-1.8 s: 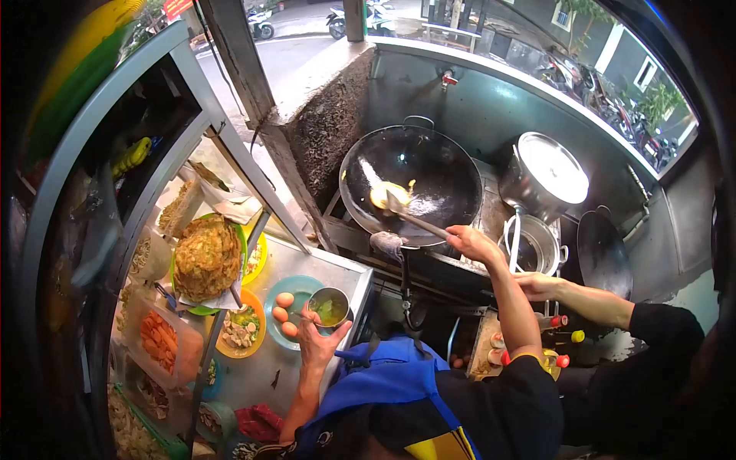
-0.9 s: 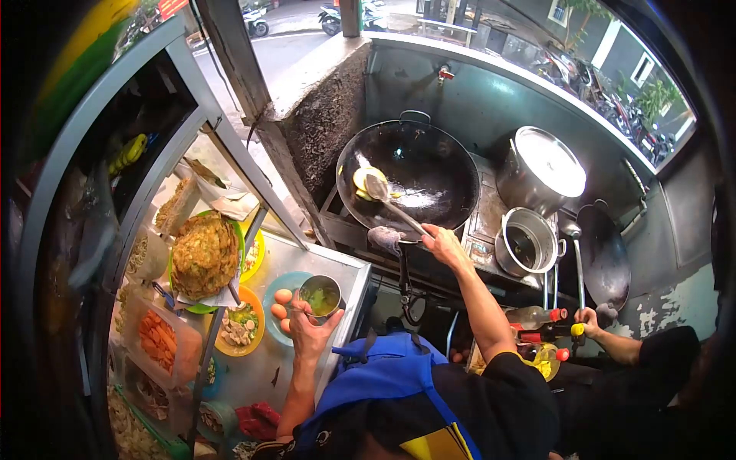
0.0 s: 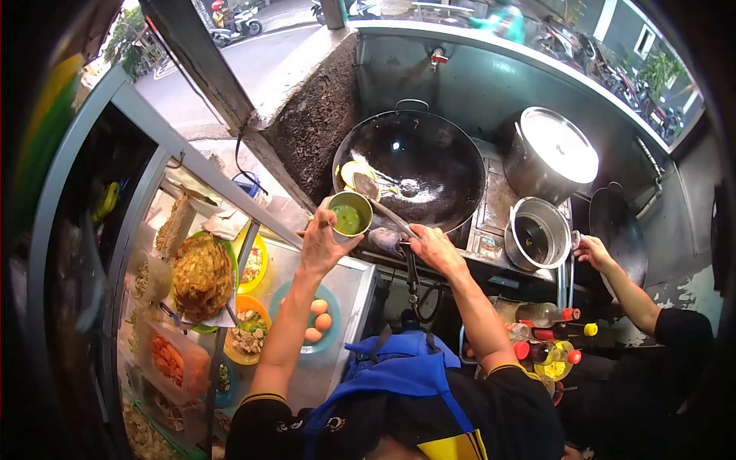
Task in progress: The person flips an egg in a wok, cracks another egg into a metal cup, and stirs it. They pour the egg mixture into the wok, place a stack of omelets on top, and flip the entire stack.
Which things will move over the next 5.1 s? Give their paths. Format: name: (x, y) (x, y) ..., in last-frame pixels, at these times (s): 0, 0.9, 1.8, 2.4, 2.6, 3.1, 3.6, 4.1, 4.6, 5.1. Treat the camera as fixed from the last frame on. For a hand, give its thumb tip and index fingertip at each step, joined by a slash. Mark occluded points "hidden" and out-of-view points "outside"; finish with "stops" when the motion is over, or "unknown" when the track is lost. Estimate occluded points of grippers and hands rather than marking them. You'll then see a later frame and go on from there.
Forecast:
metal cup: (348, 215) (400, 166) (389, 149) (391, 132) (395, 143) (392, 108) (404, 160) (376, 142) (325, 269) (317, 294)
golden-brown omelet: (355, 176) (362, 158) (365, 157) (364, 158) (367, 159) (368, 176) (365, 161) (359, 169) (353, 176) (350, 179)
left hand: (362, 236)/(336, 210) (390, 179)/(400, 158) (408, 159)/(410, 155) (415, 145)/(416, 140) (416, 156)/(419, 151) (414, 123)/(417, 118) (403, 174)/(401, 150) (389, 160)/(360, 141) (347, 289)/(311, 280) (343, 311)/(303, 304)
right hand: (411, 241)/(412, 224) (410, 242)/(412, 231) (408, 243)/(412, 231) (411, 243)/(412, 232) (411, 244)/(413, 233) (411, 244)/(413, 234) (412, 243)/(415, 233) (411, 247)/(415, 235) (402, 236)/(403, 223) (412, 226)/(410, 210)

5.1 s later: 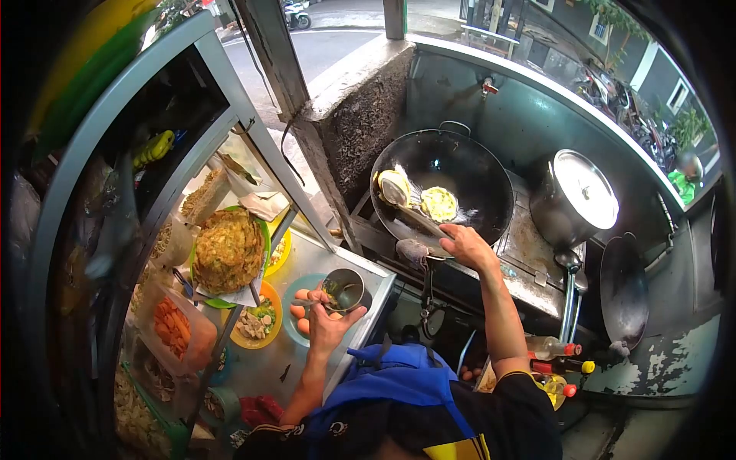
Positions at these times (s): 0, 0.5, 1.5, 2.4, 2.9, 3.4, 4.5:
long metal spatula: (415, 214) (421, 220) (453, 185) (310, 238) (239, 245) (222, 257) (219, 298)
metal cup: (343, 290) (344, 287) (331, 305) (339, 358) (328, 362) (324, 362) (322, 364)
golden-brown omelet: (393, 186) (393, 188) (408, 159) (189, 266) (171, 266) (169, 269) (160, 281)
left hand: (365, 311)/(328, 298) (367, 307)/(331, 294) (356, 323)/(317, 304) (353, 380)/(324, 351) (346, 382)/(310, 350) (343, 383)/(307, 350) (339, 384)/(304, 353)
right hand: (444, 242)/(443, 227) (461, 242)/(457, 225) (485, 208)/(483, 192) (461, 238)/(427, 207) (316, 239)/(299, 212) (287, 250)/(274, 224) (326, 304)/(273, 278)

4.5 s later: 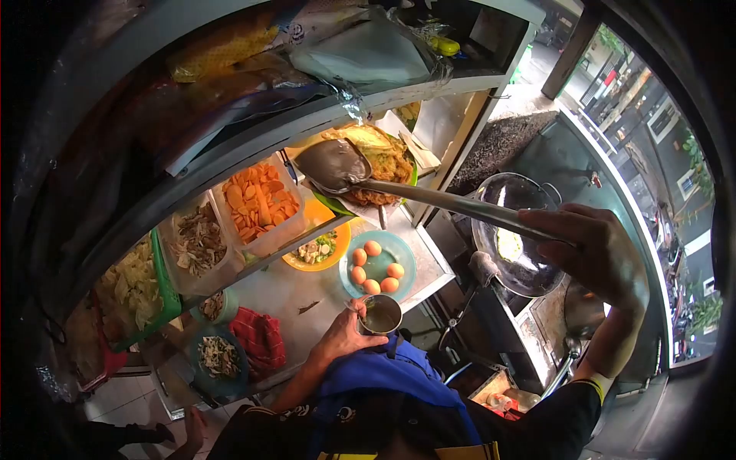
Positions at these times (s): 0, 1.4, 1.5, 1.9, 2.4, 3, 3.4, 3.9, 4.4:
long metal spatula: (431, 197) (456, 175) (456, 171) (462, 175) (435, 194) (547, 269) (580, 305) (564, 295) (553, 287)
metal cup: (381, 315) (377, 317) (377, 317) (378, 318) (381, 315) (393, 296) (399, 205) stops
left hand: (385, 341)/(369, 297) (383, 344)/(364, 298) (384, 344)/(364, 298) (386, 345)/(366, 304) (387, 344)/(371, 301) (396, 324)/(383, 282) (412, 225)/(390, 212) (401, 222)/(392, 209) (386, 288)/(384, 282)
right hand: (548, 250)/(530, 213) (565, 211)/(547, 180) (564, 208)/(547, 177) (571, 218)/(556, 186) (574, 243)/(554, 207) (609, 360)/(609, 335) (599, 358)/(605, 343) (580, 340)/(586, 327) (580, 315)/(582, 303)

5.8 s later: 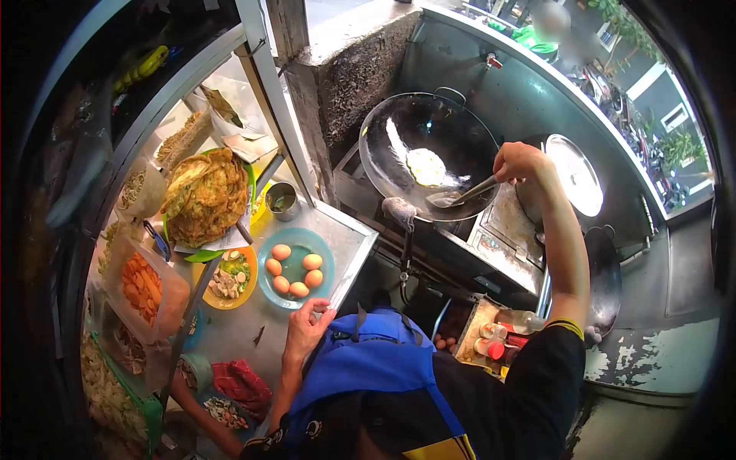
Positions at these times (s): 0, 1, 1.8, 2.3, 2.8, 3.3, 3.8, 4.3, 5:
right hand: (503, 180)/(501, 178) (493, 179)/(491, 178) (480, 189)/(481, 187) (480, 193)/(483, 189) (484, 191)/(483, 188) (485, 187)/(486, 186) (481, 180)/(481, 172) (493, 181)/(490, 175) (488, 184)/(486, 180)

